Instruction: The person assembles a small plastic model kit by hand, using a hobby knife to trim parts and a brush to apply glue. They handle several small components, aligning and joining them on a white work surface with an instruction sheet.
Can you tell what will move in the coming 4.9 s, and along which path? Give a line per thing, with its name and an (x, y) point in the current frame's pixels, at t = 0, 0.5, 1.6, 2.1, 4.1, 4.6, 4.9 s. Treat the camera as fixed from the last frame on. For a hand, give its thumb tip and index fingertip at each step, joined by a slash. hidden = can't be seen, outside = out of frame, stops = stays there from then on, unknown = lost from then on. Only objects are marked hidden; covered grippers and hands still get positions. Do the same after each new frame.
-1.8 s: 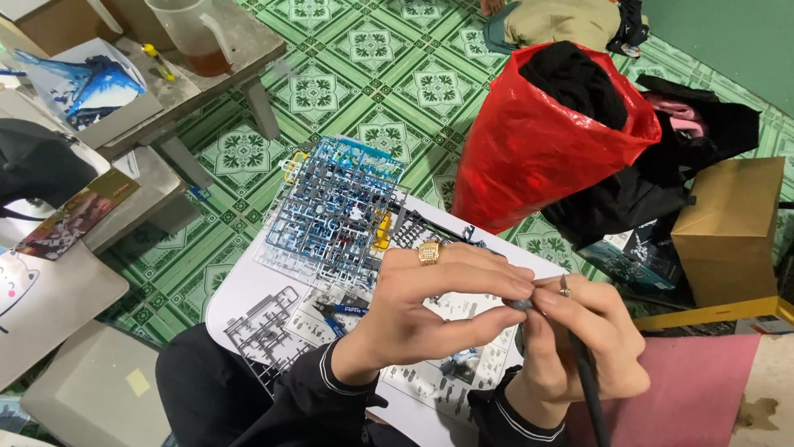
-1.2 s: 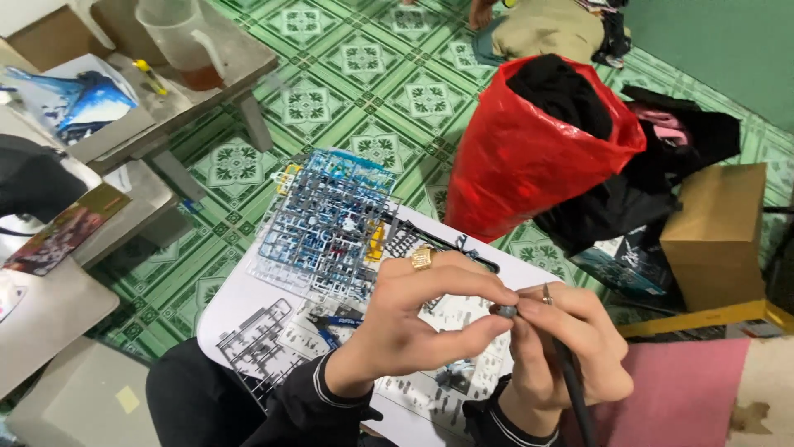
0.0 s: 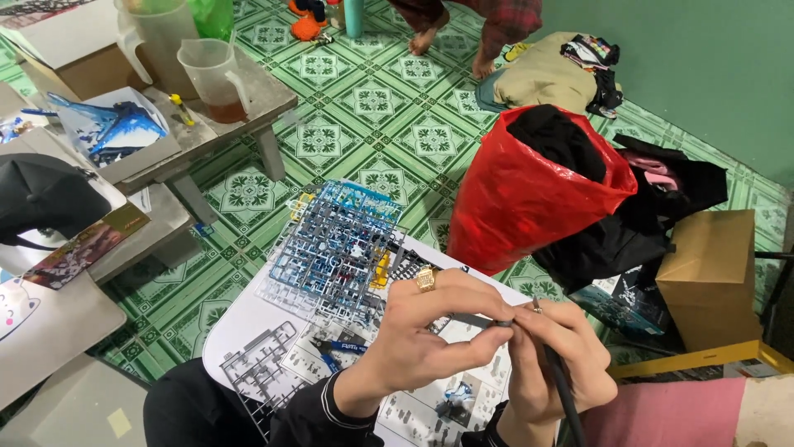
black-handled hobby knife: (561, 385) (598, 397) (588, 400) (586, 398) hidden hidden hidden
small gray plastic model part: (502, 323) (496, 315) (515, 335) (513, 333) hidden hidden hidden
left hand: (501, 336)/(502, 317) (498, 334)/(502, 311) (505, 348)/(512, 324) (504, 345)/(511, 320) (435, 311)/(435, 294) (428, 318)/(425, 301) (422, 314)/(420, 300)
right hand: (508, 329)/(523, 312) (560, 362)/(568, 337) (532, 369)/(555, 358) (527, 364)/(554, 352) unknown

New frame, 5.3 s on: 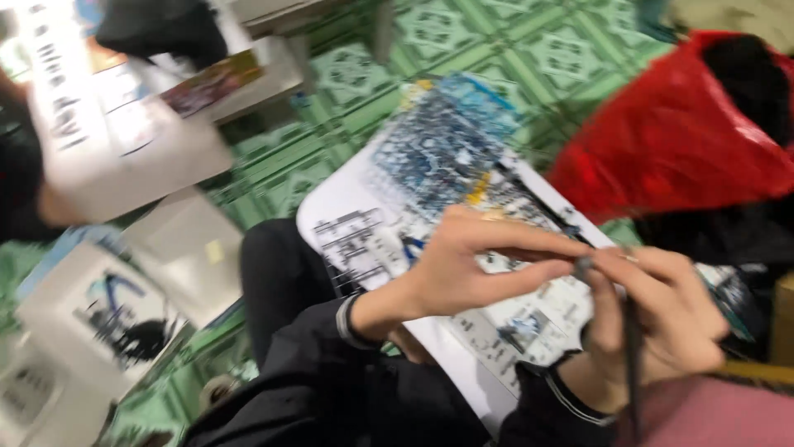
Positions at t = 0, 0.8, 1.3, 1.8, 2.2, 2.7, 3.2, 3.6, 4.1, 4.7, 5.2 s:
black-handled hobby knife: (633, 348) (646, 371) (729, 408) (759, 420) outside (781, 438) (773, 442) (781, 433) (774, 427) (777, 436) (776, 438)
small gray plastic model part: (581, 266) (591, 280) (646, 280) (722, 295) (737, 295) (754, 322) (729, 330) (736, 331) (732, 329) (734, 334) (733, 337)
left hand: (556, 273)/(574, 254) (579, 304)/(597, 272) (636, 299)/(642, 275) (705, 307)/(753, 294) (723, 309)/(755, 282) (733, 346)/(774, 316) (707, 339)/(735, 325) (710, 344)/(731, 323) (708, 337)/(720, 316) (706, 338)/(725, 321) (709, 342)/(723, 324)
right hand: (589, 265)/(605, 254) (586, 280)/(609, 270) (719, 336)/(734, 316) (753, 341)/(745, 326) outside/(791, 341) outside/(769, 356) outside/(756, 365) outside/(764, 366) outside/(755, 362) outside/(760, 363) outside/(761, 368)

